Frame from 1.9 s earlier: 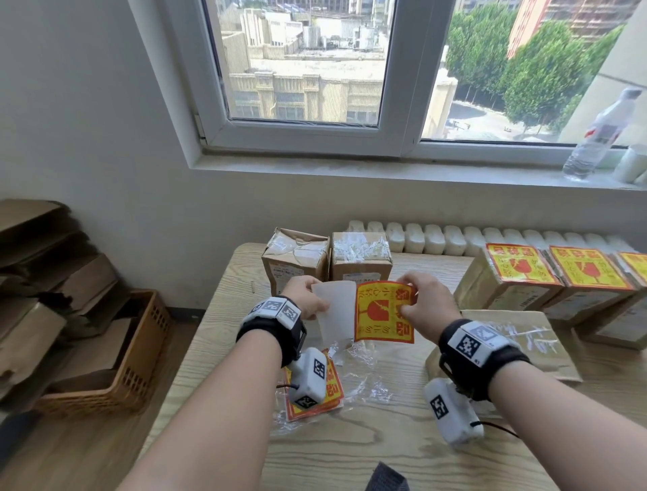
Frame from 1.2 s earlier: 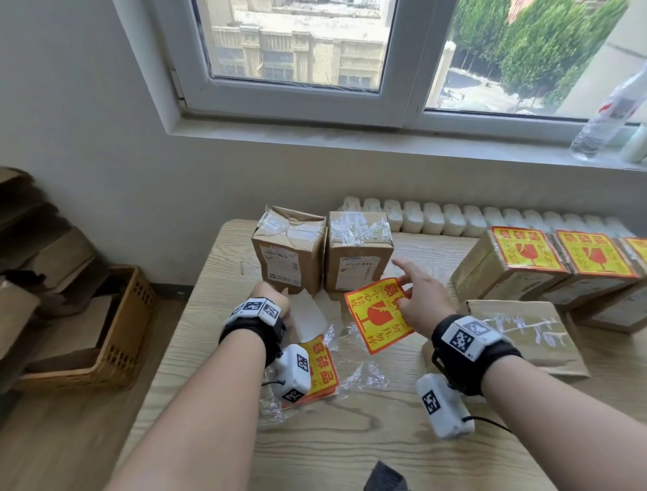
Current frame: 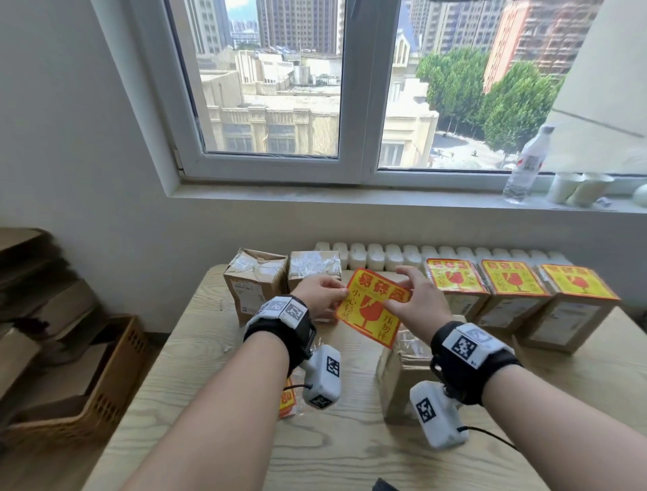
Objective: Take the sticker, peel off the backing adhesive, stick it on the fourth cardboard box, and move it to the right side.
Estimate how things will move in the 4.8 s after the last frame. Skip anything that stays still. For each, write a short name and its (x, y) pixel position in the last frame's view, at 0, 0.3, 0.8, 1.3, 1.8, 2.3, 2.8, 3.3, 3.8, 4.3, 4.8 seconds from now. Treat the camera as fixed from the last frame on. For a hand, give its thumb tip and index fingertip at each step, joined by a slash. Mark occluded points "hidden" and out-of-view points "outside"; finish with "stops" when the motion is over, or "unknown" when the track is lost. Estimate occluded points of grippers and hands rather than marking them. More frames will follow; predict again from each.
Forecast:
yellow-red fragile sticker: (372, 308) (407, 301) (445, 316) (442, 331) (443, 339) (442, 340) (439, 338) (432, 337) (430, 333) (401, 284) (393, 268)
tall taped cardboard box: (409, 373) (409, 373) (409, 373) (409, 373) (409, 373) (409, 373) (409, 373) (409, 373) (433, 369) (402, 316) (392, 293)
left hand: (348, 292)/(348, 294) (380, 302)/(372, 291) (423, 324)/(424, 312) (425, 340)/(419, 322) (424, 349)/(420, 330) (425, 354)/(421, 333) (441, 353)/(428, 308) (420, 352)/(401, 307) (408, 340)/(383, 330) (376, 288)/(371, 291) (375, 274)/(366, 277)
right hand: (384, 299)/(393, 268) (430, 304)/(438, 289) (475, 331)/(475, 319) (470, 335)/(474, 328) (469, 345)/(470, 338) (464, 346)/(465, 337) (441, 351)/(443, 311) (448, 344)/(444, 309) (454, 341)/(455, 335) (425, 293)/(426, 282) (415, 276)/(421, 261)

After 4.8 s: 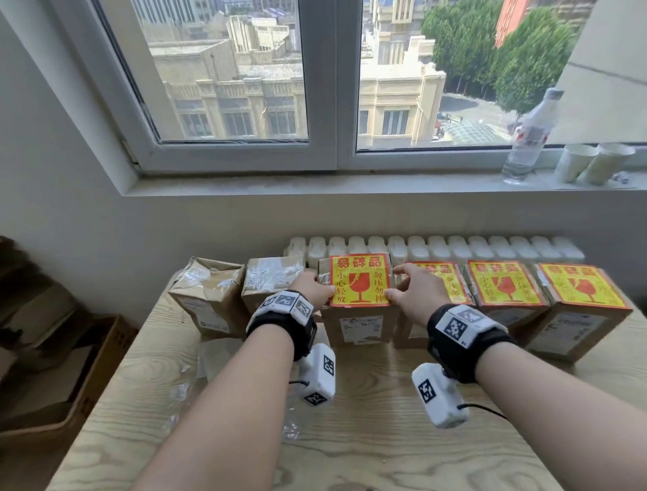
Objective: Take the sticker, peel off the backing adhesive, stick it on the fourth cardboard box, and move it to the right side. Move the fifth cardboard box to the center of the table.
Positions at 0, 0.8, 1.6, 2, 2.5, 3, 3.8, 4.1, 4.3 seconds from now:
cardboard box with shiny taped top: (271, 281) (271, 281) (285, 295) (287, 295) (280, 290) (289, 334) (393, 381) (408, 389) (407, 389)
left hand: (337, 288)/(330, 289) (346, 288)/(340, 280) (255, 279)/(250, 268) (253, 285)/(251, 269) (238, 277)/(235, 263) (239, 311)/(230, 307) (378, 380)/(367, 372) (395, 388)/(381, 380) (394, 389)/(381, 381)
right hand: (383, 289)/(393, 269) (395, 290)/(396, 283) (304, 271)/(302, 264) (299, 284)/(300, 263) (298, 276)/(295, 254) (320, 302)/(314, 290) (447, 389)/(443, 365) (465, 405)/(459, 382) (464, 405)/(458, 382)

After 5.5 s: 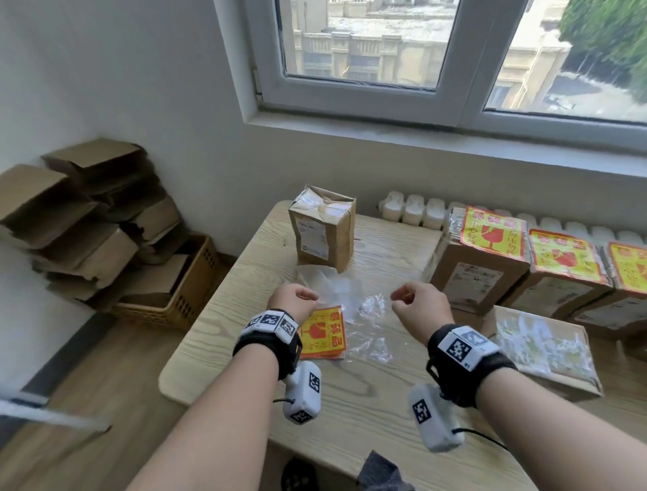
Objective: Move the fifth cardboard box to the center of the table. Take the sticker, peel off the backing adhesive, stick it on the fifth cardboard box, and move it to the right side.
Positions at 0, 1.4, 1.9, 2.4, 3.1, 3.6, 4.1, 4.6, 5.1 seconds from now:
yellow-red fragile sticker: (320, 331) (329, 336) (364, 334) (401, 343) (418, 342) (423, 321) (429, 302) (424, 296) (422, 310)
yellow-red fragile sticker: hidden hidden (346, 327) (346, 327) (383, 349) (374, 351) (368, 352) stops
clear plastic bag: (356, 332) (336, 350) (340, 352) (356, 371) stops
left hand: (315, 303)/(322, 301) (302, 333)/(301, 326) (297, 311)/(279, 296) (335, 302)/(341, 294) (378, 323)/(384, 320) (361, 301)/(383, 295) (377, 297)/(394, 300) (386, 283)/(388, 288) (417, 272)/(414, 273)
right hand: (397, 299)/(390, 298) (354, 333)/(361, 344) (389, 326)/(381, 324) (423, 318)/(399, 313) (432, 314)/(414, 306) (448, 299)/(431, 291) (456, 282)/(445, 273) (440, 270)/(437, 271) (423, 280)/(421, 283)

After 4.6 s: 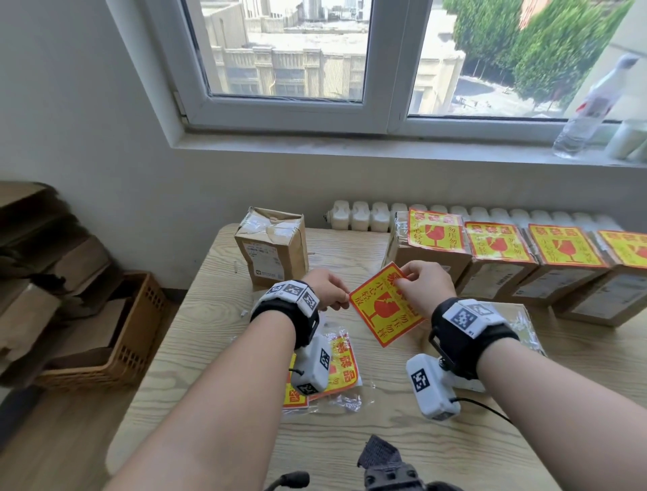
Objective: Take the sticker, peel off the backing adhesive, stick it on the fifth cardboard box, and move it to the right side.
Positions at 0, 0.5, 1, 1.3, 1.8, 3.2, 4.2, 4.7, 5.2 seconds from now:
yellow-red fragile sticker: (386, 305) (386, 319) (388, 324) (389, 326) (389, 326) (383, 289) (355, 297) (350, 303) (352, 305)
white sticker backing paper: hidden hidden hidden hidden hidden (374, 314) (298, 298) (284, 302) (285, 303)
left hand: (347, 297)/(351, 301) (376, 281)/(373, 283) (373, 281)/(375, 286) (373, 284)/(373, 290) (367, 288)/(367, 293) (370, 298)/(367, 293) (287, 293)/(286, 283) (265, 301)/(262, 296) (272, 293)/(263, 280)
right hand: (396, 275)/(393, 276) (382, 288)/(381, 291) (380, 293)/(383, 296) (381, 295)/(384, 298) (380, 294)/(378, 295) (377, 299)/(381, 289) (371, 286)/(369, 268) (355, 280)/(351, 277) (353, 283)/(347, 279)

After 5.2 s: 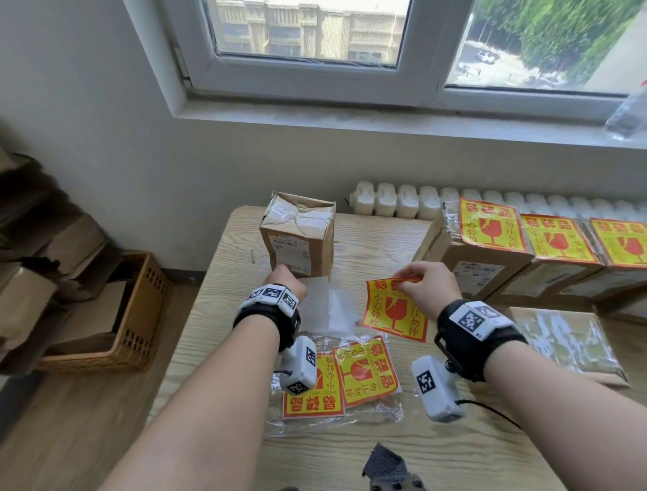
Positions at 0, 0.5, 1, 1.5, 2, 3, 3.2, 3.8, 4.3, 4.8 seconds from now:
cardboard box with shiny taped top: (561, 344) (561, 344) (561, 344) (561, 344) (561, 344) (561, 344) (561, 344) (561, 344) (561, 344) (539, 368)
yellow-red fragile sticker: (396, 309) (437, 306) (508, 319) (559, 303) (576, 332) (566, 338) (563, 334) (559, 337) stops
white sticker backing paper: (318, 304) (340, 316) stops
left hand: (300, 290)/(288, 275) (374, 279)/(370, 273) (483, 289)/(479, 285) (529, 312)/(520, 290) (547, 314)/(545, 308) (546, 319)/(536, 305) (540, 321)/(535, 305) (537, 325)/(534, 304) (563, 362)/(546, 313) (568, 381)/(525, 299)
right hand: (397, 284)/(391, 280) (437, 276)/(432, 276) (509, 280)/(511, 282) (594, 305)/(611, 295) (600, 323)/(595, 311) (601, 323)/(582, 313) (599, 325)/(579, 320) (590, 330)/(576, 303) (583, 362)/(565, 322) (588, 373)/(584, 314)

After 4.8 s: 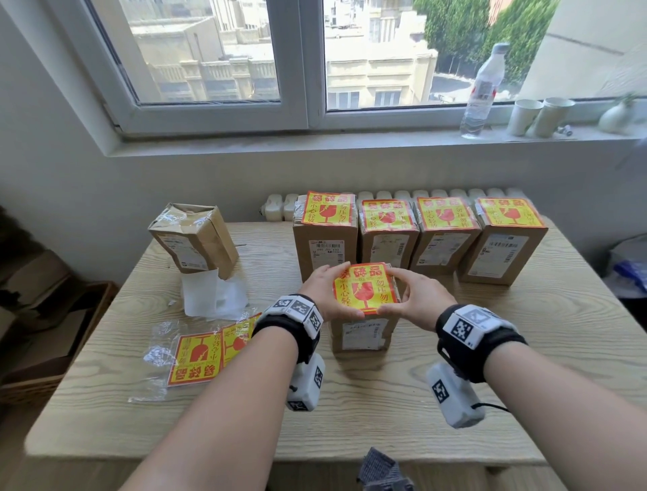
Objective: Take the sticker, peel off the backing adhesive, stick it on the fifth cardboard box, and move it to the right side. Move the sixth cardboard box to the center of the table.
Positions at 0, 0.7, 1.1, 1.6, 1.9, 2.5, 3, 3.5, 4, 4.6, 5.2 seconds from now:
cardboard box with shiny taped top: (365, 317) (356, 309) (311, 282) (250, 260) (251, 242) (269, 243) (259, 241) (254, 235) stops
cardboard box with crumpled taped top: (193, 239) (193, 239) (193, 239) (193, 239) (193, 239) (193, 239) (193, 239) (193, 239) (209, 241) (203, 237) (185, 250)
yellow-red fragile sticker: (364, 289) (354, 282) (304, 247) (233, 224) (235, 211) (261, 219) stops
left hand: (363, 316)/(346, 261) (350, 307)/(339, 281) (293, 289)/(269, 244) (220, 262)/(205, 225) (224, 244)/(214, 210) (247, 247)/(245, 221) (234, 249)/(234, 223) (218, 223)/(223, 221) (167, 219)/(159, 209) (165, 221)/(166, 227) (108, 208)/(119, 227)
right hand: (375, 307)/(384, 266) (380, 283)/(381, 286) (330, 243)/(335, 251) (257, 213)/(261, 232) (258, 209)/(264, 214) (275, 229)/(280, 221) (264, 218)/(269, 216) (243, 213)/(243, 216) (202, 226)/(206, 220) (189, 225)/(201, 207) (176, 218)/(192, 208)

